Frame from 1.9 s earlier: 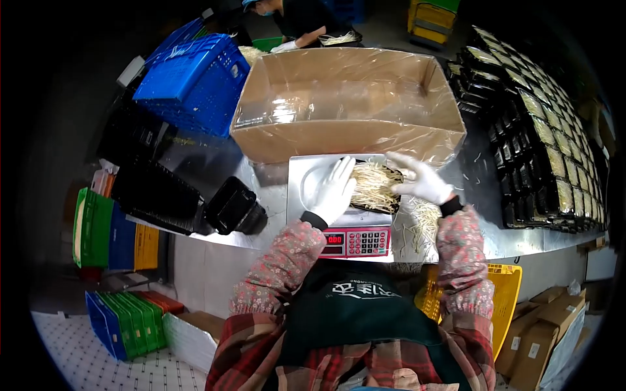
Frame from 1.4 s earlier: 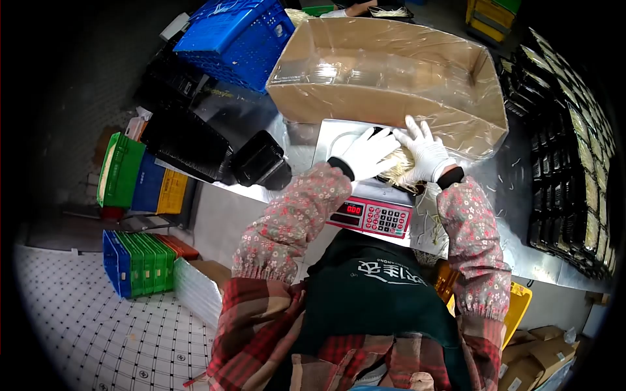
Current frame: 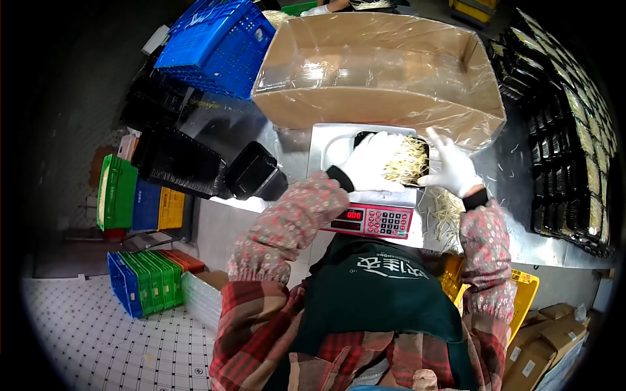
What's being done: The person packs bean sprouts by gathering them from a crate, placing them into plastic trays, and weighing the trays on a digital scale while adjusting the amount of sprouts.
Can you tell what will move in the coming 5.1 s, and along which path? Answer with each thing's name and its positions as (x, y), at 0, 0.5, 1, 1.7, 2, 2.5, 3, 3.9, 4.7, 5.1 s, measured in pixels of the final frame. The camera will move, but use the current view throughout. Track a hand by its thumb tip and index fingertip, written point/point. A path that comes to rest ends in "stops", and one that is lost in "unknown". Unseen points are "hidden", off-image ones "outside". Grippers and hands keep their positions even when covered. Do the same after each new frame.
black plastic tray: (392, 159) (396, 158) (397, 159) (394, 156) (393, 157) (392, 158) (392, 158) (388, 161) (393, 161) (427, 172)
clear plastic lid: hidden hidden hidden hidden hidden (429, 91) (481, 67) (389, 157) (394, 159) (427, 170)
left hand: (398, 183)/(397, 146) (397, 173)/(401, 140) (403, 182)/(400, 140) (397, 160)/(400, 147) (398, 159)/(397, 147) (348, 152)/(345, 137) (318, 154)/(317, 141) (361, 140)/(358, 135) (355, 179)/(357, 174) (384, 171)/(376, 164)
right hand: (426, 179)/(433, 129) (443, 164)/(447, 160) (418, 172)/(422, 142) (390, 159)/(403, 142) (392, 158)/(406, 138) (446, 106)/(450, 94) (489, 69)/(494, 66) (417, 139)/(417, 140) (419, 182)/(425, 183) (456, 198)/(466, 194)

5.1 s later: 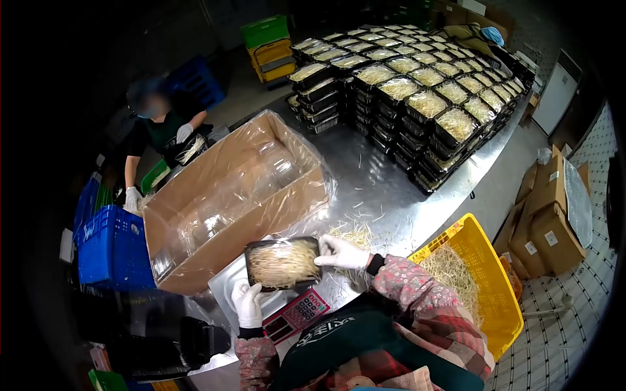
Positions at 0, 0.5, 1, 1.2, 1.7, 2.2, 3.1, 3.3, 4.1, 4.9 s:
black plastic tray: (283, 264) (348, 137) (343, 137) stops
black plastic tray: (196, 342) (196, 342) (196, 342) (196, 342) (193, 338) (179, 302) (360, 227) stops
clear plastic lid: (283, 262) (348, 135) (342, 134) stops
left hand: (258, 286)/(249, 286) (274, 250)/(270, 241) (238, 298)/(235, 293) (218, 311)/(199, 309) (206, 344)/(205, 340) (191, 313)/(189, 318) (431, 293)/(442, 281) (437, 293)/(443, 282) (436, 271)/(440, 265) (433, 289)/(439, 283)
right hand: (317, 261)/(323, 250) (359, 142)/(360, 144) (352, 145)/(358, 147) (343, 187)/(343, 173) (352, 241)/(346, 228) (366, 281)/(369, 260) (467, 321)/(479, 321) (459, 310)/(475, 313) (474, 316)/(484, 309) (453, 303)/(453, 294)

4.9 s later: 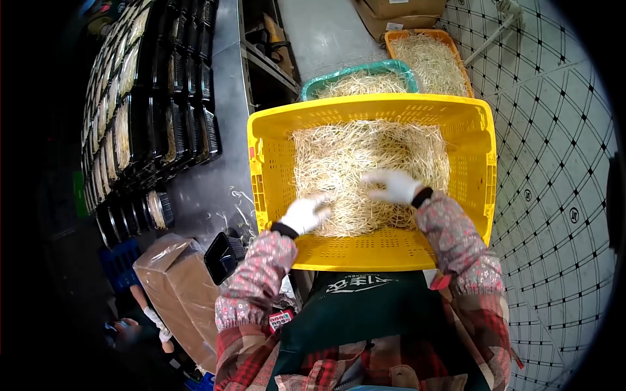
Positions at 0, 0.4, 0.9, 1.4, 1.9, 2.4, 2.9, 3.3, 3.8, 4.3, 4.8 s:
black plastic tray: (224, 257) (224, 257) (224, 257) (224, 257) (224, 257) (224, 257) (224, 257) (225, 252) (230, 251) (215, 314) (241, 342)
handful of bean sprouts: hidden hidden (353, 192) (349, 193) (360, 194) (346, 196) (329, 209) (343, 188) (350, 182) (224, 314) (239, 354)
left hand: (331, 212)/(332, 192) (341, 222)/(328, 186) (341, 208)/(333, 197) (341, 215)/(341, 175) (344, 203)/(337, 187) (325, 215)/(317, 191) (205, 268)/(196, 262) (208, 281)/(206, 285) (219, 277)/(222, 276) (218, 330)/(193, 337) (246, 359)/(237, 364)
right hand: (369, 195)/(362, 179) (361, 221)/(358, 176) (373, 190)/(366, 171) (366, 205)/(350, 156) (390, 182)/(379, 176) (373, 181)/(362, 160) (344, 224)/(333, 184) (355, 206)/(349, 159) (367, 198)/(360, 155) (240, 290)/(222, 281) (242, 353)/(233, 355)

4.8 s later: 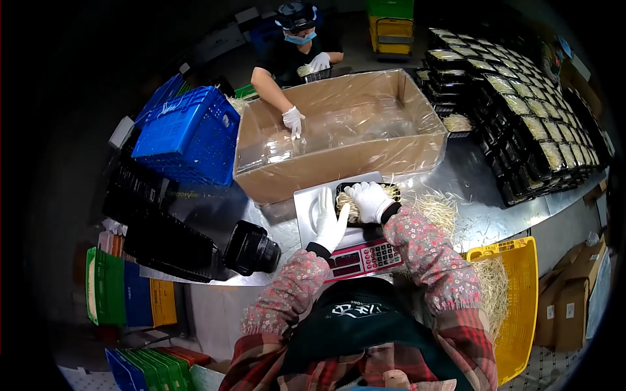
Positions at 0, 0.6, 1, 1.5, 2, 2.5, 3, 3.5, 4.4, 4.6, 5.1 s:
handful of bean sprouts: (362, 203) (368, 198) (371, 197) (362, 197) (370, 196) (372, 195) (366, 197) (374, 196) (376, 197) (373, 197) (367, 198)
left hand: (345, 208)/(327, 190) (359, 200)/(355, 182) (359, 201)/(352, 183) (297, 194)/(289, 179) (367, 193)/(367, 180) (366, 191)/(361, 171) (334, 202)/(332, 186) (374, 205)/(369, 181) (366, 195)/(366, 183) unknown
right hand: (359, 207)/(352, 191) (389, 202)/(387, 191) (416, 180)/(416, 176) (430, 197)/(432, 170) (389, 205)/(383, 178) (407, 169)/(413, 170) (389, 185)/(384, 170) (401, 183)/(403, 182) (388, 191)/(383, 179) (431, 195)/(435, 178) (426, 182)/(426, 179)

